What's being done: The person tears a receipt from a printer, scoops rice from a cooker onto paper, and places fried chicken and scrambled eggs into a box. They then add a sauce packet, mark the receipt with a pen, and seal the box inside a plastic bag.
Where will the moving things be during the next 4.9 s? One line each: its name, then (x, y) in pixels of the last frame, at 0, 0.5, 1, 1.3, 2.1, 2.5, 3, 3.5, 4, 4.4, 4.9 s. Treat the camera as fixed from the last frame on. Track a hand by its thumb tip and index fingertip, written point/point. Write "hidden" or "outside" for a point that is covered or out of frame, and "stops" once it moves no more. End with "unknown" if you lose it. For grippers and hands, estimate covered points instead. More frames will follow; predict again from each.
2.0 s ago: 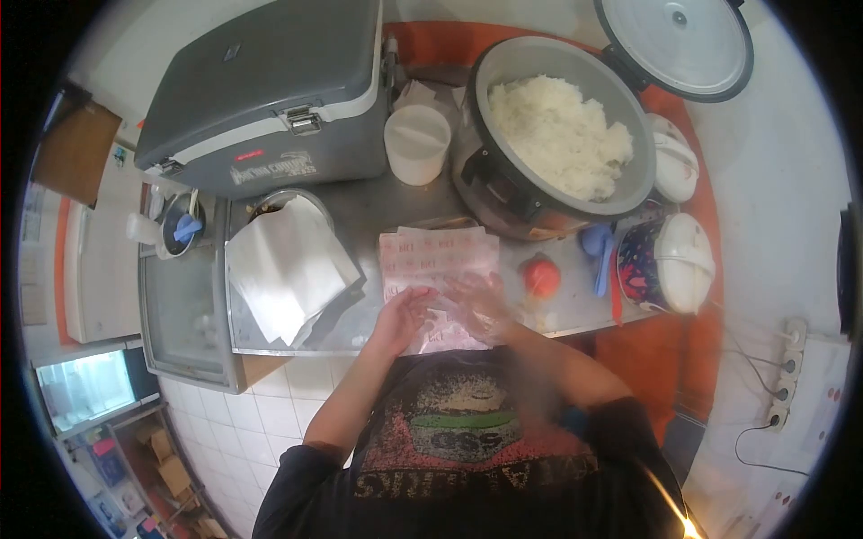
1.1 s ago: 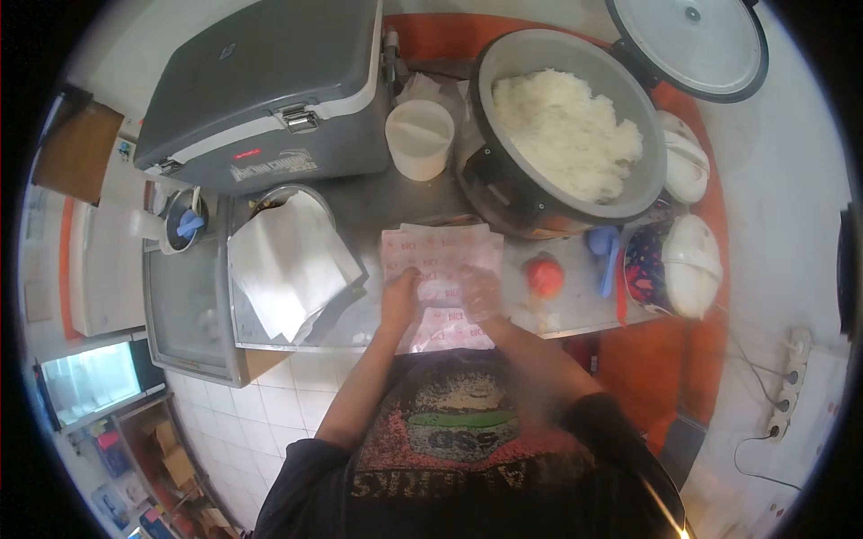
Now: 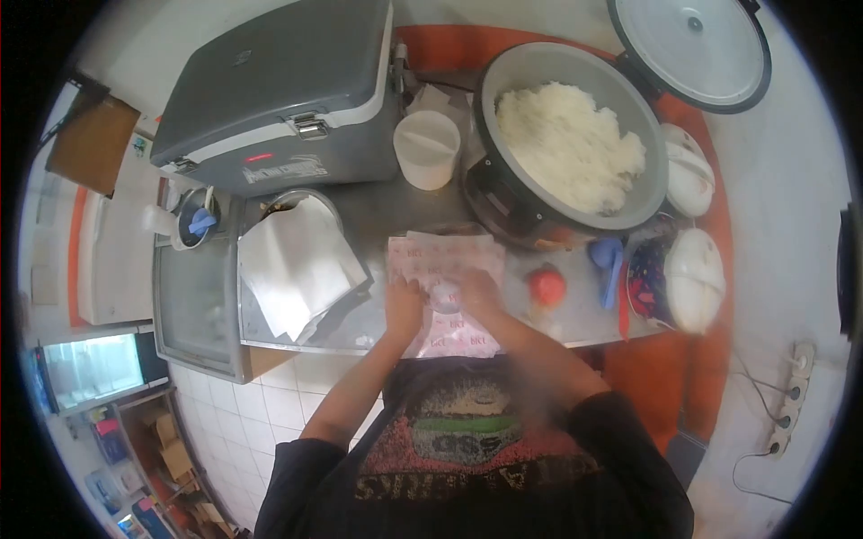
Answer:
rice portion wrapped in pink-printed paper: (445, 296) (441, 330) (451, 325) (482, 327) (517, 324) (549, 327) (544, 333) (485, 470) outside outside outside
stack of white paper sheets: (297, 265) (297, 265) (297, 265) (297, 265) (287, 247) (426, 295) (437, 292) (446, 288) (452, 318) stops
left hand: (422, 299)/(423, 294) (432, 322)/(430, 303) (437, 330)/(443, 316) (321, 331)/(333, 328) (278, 309)/(270, 286) (419, 350)/(407, 341) (396, 336)/(380, 323) (406, 309)/(388, 300) (486, 445)/(474, 423) outside outside
right hand: (456, 281)/(461, 278) (429, 300)/(441, 275) (431, 320)/(432, 291) (457, 328)/(454, 307) (506, 309)/(510, 291) (537, 310)/(544, 297) (538, 316)/(547, 305) (509, 471)/(504, 467) outside outside outside

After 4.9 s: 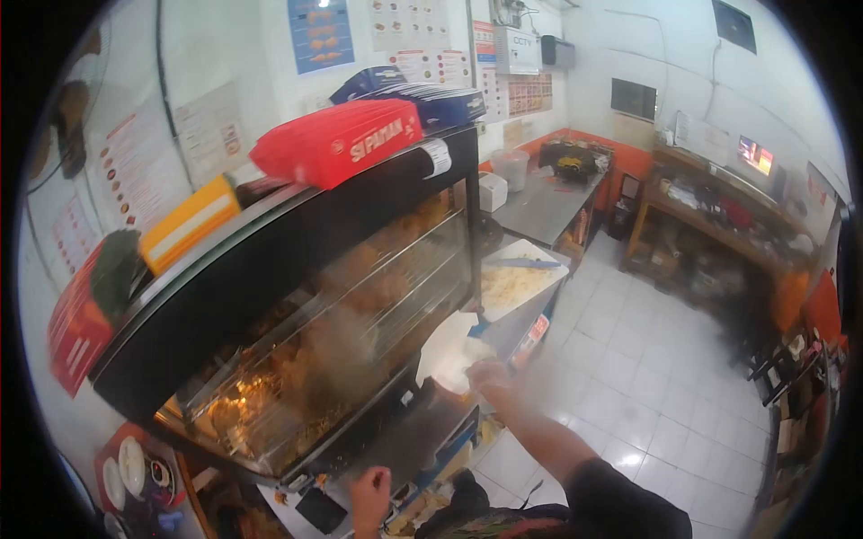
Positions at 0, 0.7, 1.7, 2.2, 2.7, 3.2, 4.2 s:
rice portion wrapped in pink-printed paper: (477, 364) (460, 374) (460, 374) (460, 374) (460, 374) (462, 373) (461, 366)
sliding glass door of the food warmer: (398, 296) (399, 283) (303, 366) stops
fried chicken piece: hidden hidden (412, 271) (417, 265) (445, 264) (470, 352) (464, 339)
left hand: (387, 474)/(387, 474) (435, 313)/(434, 292) (442, 422)/(437, 413) (442, 427)/(438, 420) (445, 418)/(440, 410) (471, 385)/(463, 370) (476, 383)/(468, 368)
right hand: (468, 375)/(472, 369) (472, 330)/(469, 329) (396, 277)/(397, 267) (410, 278)/(406, 269) (452, 275)/(451, 256) (470, 354)/(464, 348) (474, 344)/(471, 346)

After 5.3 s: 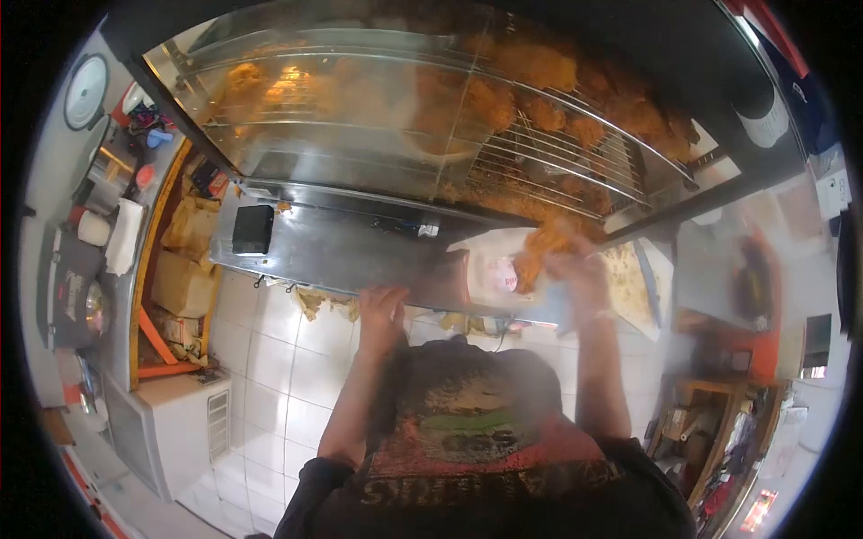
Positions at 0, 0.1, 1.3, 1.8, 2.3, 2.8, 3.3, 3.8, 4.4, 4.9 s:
rice portion wrapped in pink-printed paper: (504, 275) (504, 275) (504, 275) (504, 276) (504, 276) (504, 277) (502, 277) (496, 279) (489, 277) (477, 281)
white cardboard takeaway box: (499, 269) (499, 269) (499, 269) (506, 271) (503, 270) (497, 273) (497, 272) (492, 274) (484, 273) (471, 276)
sliding glass door of the food warmer: (344, 115) (344, 115) (383, 77) (685, 177) (815, 260) stops
fried chicken piece: hidden hidden (532, 274) (532, 276) (531, 280) (527, 277) (524, 279) (519, 281) (514, 280) (505, 277)
fried chicken piece: (542, 251) (530, 271) (483, 270) (482, 267) (480, 264) (474, 270) (476, 270) (471, 271) (462, 272) (445, 278)
printed paper receipt: (765, 121) (765, 121) (765, 121) (765, 121) (765, 121) (765, 121) (765, 121) (763, 123) (743, 142) (737, 174)
left hand: (398, 306)/(405, 292) (397, 305)/(404, 290) (426, 148)/(366, 149) (565, 225)/(530, 184) (589, 264)/(589, 221) (462, 281)/(456, 277) (463, 276)/(457, 273) (461, 282)/(473, 272) (450, 287)/(463, 274) (434, 294)/(453, 277)
right hand: (543, 259)/(549, 231) (526, 277)/(530, 255) (563, 307)/(567, 300) (532, 295)/(537, 292) (535, 293)/(534, 293) (713, 252)/(719, 239) (789, 170)/(796, 161) (775, 171)/(779, 156) (751, 189)/(745, 174) (746, 216)/(742, 201)

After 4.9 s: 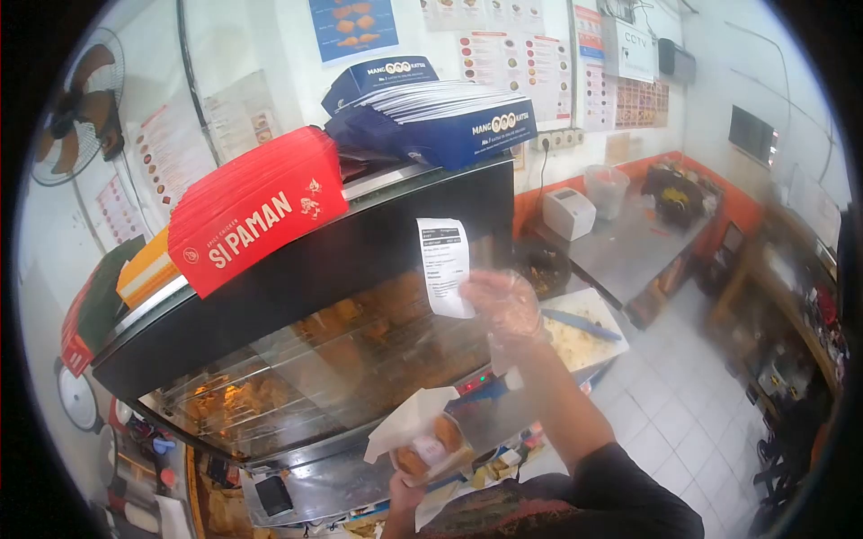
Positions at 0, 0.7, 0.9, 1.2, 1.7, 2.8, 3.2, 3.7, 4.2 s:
rice portion wrapped in pink-printed paper: (429, 449) (454, 443) (492, 435) (581, 404) (659, 340) (650, 229) stops
white cardboard takeaway box: (427, 447) (451, 442) (489, 433) (579, 402) (657, 339) (649, 229) stops
fried chicken piece: (448, 433) (478, 431) (516, 426) (599, 394) (669, 335) (650, 225) stops
fried chicken piece: (410, 461) (431, 453) (467, 442) (561, 413) (648, 344) (650, 233) stops
printed paper receipt: (445, 268) (541, 311) (610, 325) (702, 322) (729, 296) (657, 240) stops
green sauce packet: hidden hidden hidden hidden hidden hidden hidden (588, 198) (623, 173)
left hand: (408, 475)/(415, 457) (426, 467)/(435, 448) (461, 455)/(473, 438) (557, 425)/(562, 405) (648, 349)/(646, 339) (654, 234)/(645, 235) (638, 210)/(635, 214) (596, 200)/(591, 200) (629, 169)/(627, 168)
right hand: (465, 289)/(463, 279) (556, 325)/(555, 318) (621, 337)/(617, 330) (711, 335)/(704, 333) (737, 300)/(730, 305) (663, 240)/(662, 242) (677, 232)/(675, 237) (696, 218)/(695, 223) (693, 217)/(691, 220)

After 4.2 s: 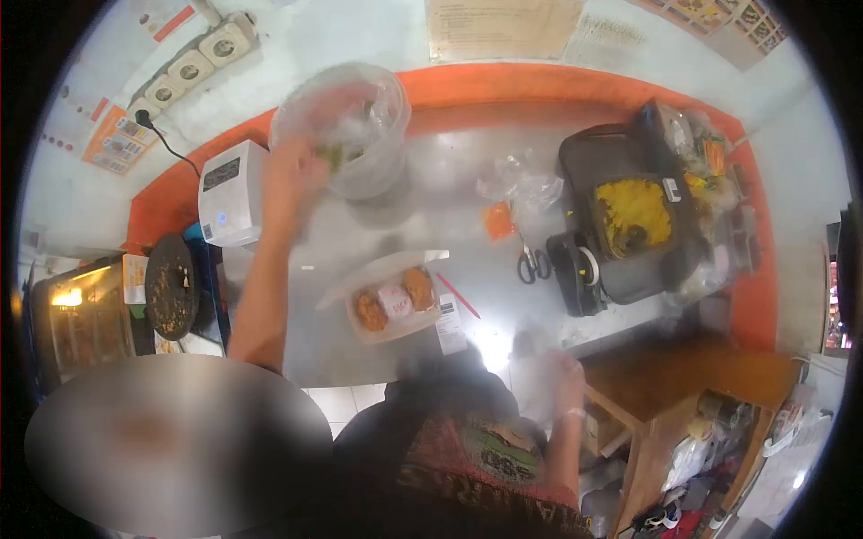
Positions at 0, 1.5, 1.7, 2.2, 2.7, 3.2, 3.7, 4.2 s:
green sauce packet: (330, 156) (433, 291) stops
clear packet of brown sauce: hidden hidden hidden (710, 160) (738, 189) (705, 228) (723, 246) (708, 282)
clear packet of brown sauce: hidden hidden hidden hidden (738, 190) (707, 223) (737, 205) (733, 189)
left hand: (322, 163)/(315, 161) (555, 323)/(546, 308) (557, 346)/(546, 343) (565, 353)/(559, 347) (724, 237)/(720, 218) (705, 226)/(703, 229) (730, 208)/(727, 205) (735, 194)/(729, 185)
right hand: (548, 360)/(550, 353) (736, 209)/(733, 205) (719, 168)/(716, 164) (712, 157)/(711, 157) (758, 188)/(755, 181) (726, 227)/(724, 222) (738, 250)/(734, 244) (718, 305)/(717, 303)

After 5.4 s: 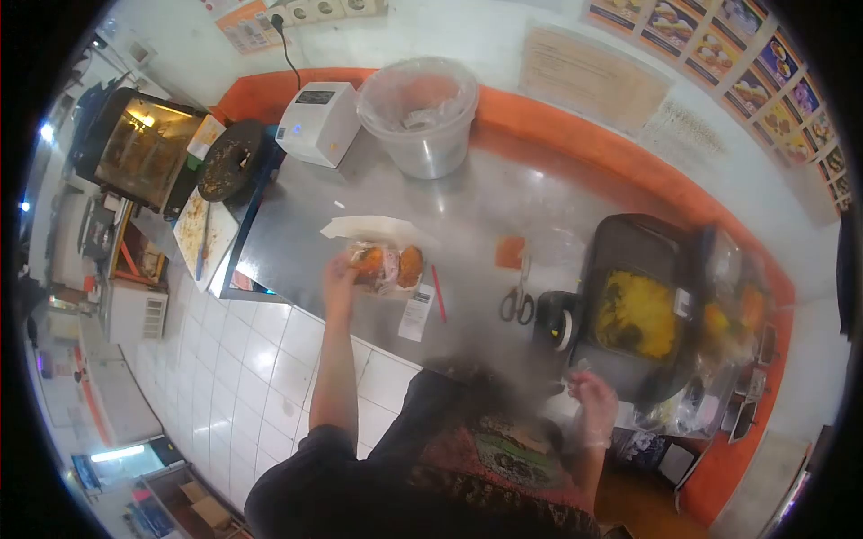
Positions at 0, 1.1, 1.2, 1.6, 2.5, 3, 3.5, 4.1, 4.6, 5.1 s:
clear packet of brown sauce: (367, 265) (394, 284) stops
black mesh food cover: (639, 307) (646, 313) (651, 307) (702, 248) (704, 200) stops
metal serving spoon: (627, 336) (627, 336) (627, 336) (638, 334) (646, 287) (622, 291) (622, 311) (582, 295) (396, 245) (404, 236)
scoop of scrambled eggs: hidden hidden hidden hidden hidden hidden (628, 305) (583, 290) (379, 251) (377, 247)
left hand: (358, 272)/(351, 256) (586, 412)/(583, 404) (624, 397)/(622, 402) (727, 281)/(733, 307) (608, 292)/(602, 284) (606, 291)/(605, 283) (604, 292)/(602, 290) (450, 306)/(454, 295) (376, 299)/(378, 279) (356, 290)/(354, 279)
right hand: (585, 384)/(581, 375) (624, 405)/(622, 397) (629, 396)/(625, 392) (629, 332)/(630, 340) (640, 306)/(643, 302) (620, 307)/(617, 308) (619, 321)/(618, 322) (600, 307)/(598, 308) (401, 265)/(407, 268) (409, 259)/(415, 255)

